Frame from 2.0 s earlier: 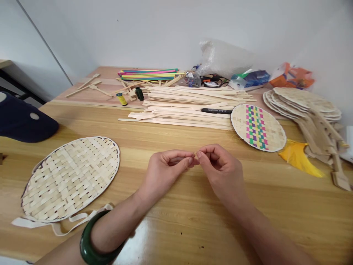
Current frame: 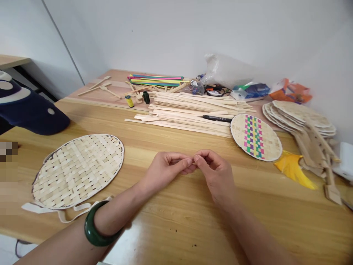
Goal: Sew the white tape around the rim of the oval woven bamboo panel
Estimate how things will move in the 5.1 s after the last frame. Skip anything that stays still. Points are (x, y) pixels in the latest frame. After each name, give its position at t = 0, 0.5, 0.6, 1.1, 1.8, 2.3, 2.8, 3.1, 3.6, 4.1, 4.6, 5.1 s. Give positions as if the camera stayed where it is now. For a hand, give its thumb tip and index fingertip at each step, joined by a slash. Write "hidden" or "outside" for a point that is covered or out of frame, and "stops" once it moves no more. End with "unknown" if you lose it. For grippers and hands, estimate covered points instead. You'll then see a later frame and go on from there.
left hand: (196, 161)/(198, 162) (195, 162)/(195, 163) (195, 162)/(194, 162) (191, 160)/(193, 159) (190, 159)/(194, 161) (191, 159)/(193, 159) (192, 159)/(192, 157) (195, 158)/(194, 157) stops

